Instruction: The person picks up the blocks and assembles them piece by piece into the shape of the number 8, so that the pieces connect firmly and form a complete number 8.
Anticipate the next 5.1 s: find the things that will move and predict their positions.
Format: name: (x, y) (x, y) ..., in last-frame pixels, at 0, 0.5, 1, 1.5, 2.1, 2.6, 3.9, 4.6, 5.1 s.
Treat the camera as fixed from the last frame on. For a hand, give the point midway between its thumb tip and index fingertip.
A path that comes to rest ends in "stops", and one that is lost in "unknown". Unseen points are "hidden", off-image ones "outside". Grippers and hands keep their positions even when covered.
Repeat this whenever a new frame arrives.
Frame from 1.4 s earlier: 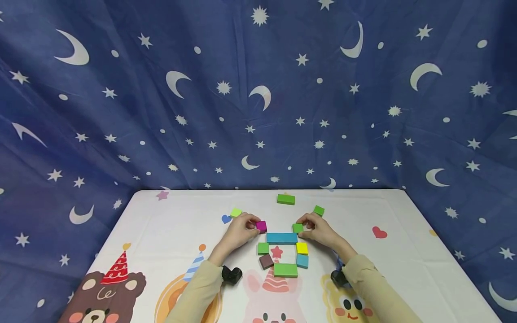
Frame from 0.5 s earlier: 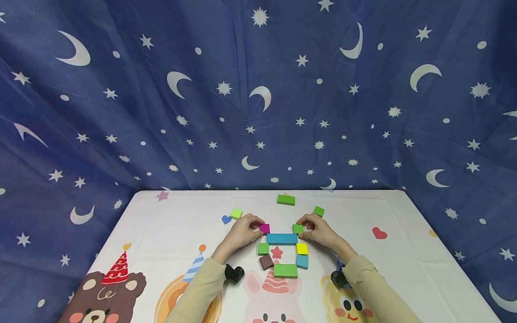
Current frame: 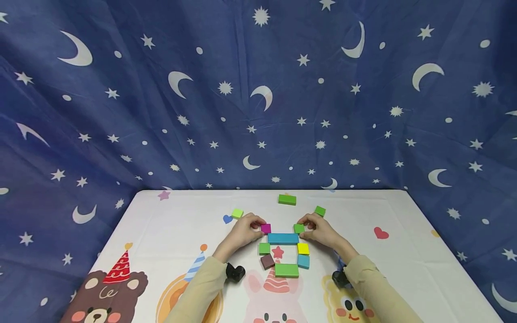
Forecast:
right hand: (298, 229) (299, 227) (307, 225) (321, 212) (322, 207) (321, 210) (319, 211) (317, 208) (312, 205)

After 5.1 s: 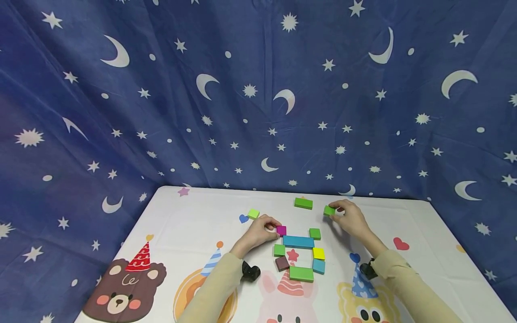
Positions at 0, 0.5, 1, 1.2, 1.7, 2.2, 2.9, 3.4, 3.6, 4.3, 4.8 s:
small green block: (330, 211) (322, 212) (314, 214) (312, 216) (311, 220) stops
left hand: (278, 231) (279, 231) (279, 231) (279, 231) (278, 230) (279, 231) (279, 230) (279, 229) (279, 228) (263, 220) (251, 218)
right hand: (330, 210) (323, 211) (315, 213) (313, 214) (311, 218) (311, 221) stops

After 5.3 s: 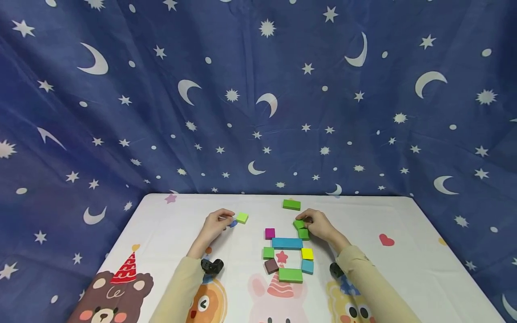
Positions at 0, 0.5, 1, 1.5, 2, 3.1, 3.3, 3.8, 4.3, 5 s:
small lime block: (242, 218) (242, 218) (242, 218) (242, 218) (242, 218) (242, 219) (243, 219) (249, 220) (258, 219) (268, 219)
left hand: (233, 216) (235, 211) (242, 215) (241, 216) (240, 217) (240, 218) (241, 218) (247, 219) (256, 219) (265, 219)

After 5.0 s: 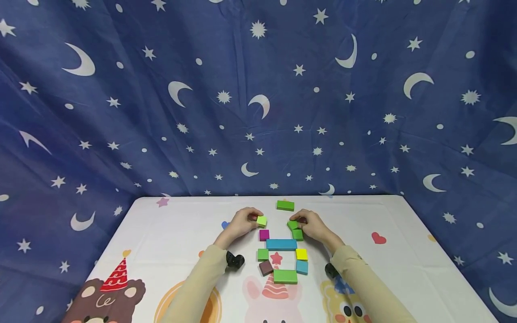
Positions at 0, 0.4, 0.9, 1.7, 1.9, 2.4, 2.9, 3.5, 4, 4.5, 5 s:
right hand: (295, 222) (294, 223) (295, 223) (294, 223) (295, 223) (294, 222) (294, 218) (293, 210) (290, 204) stops

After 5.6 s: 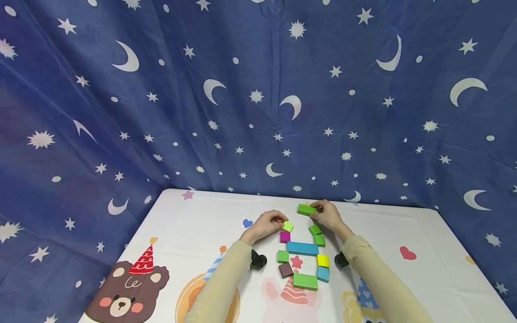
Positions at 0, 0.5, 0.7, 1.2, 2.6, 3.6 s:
long green block: (307, 210) (303, 214) (303, 217) (301, 221) stops
right hand: (311, 211) (308, 214) (307, 216) (305, 220) stops

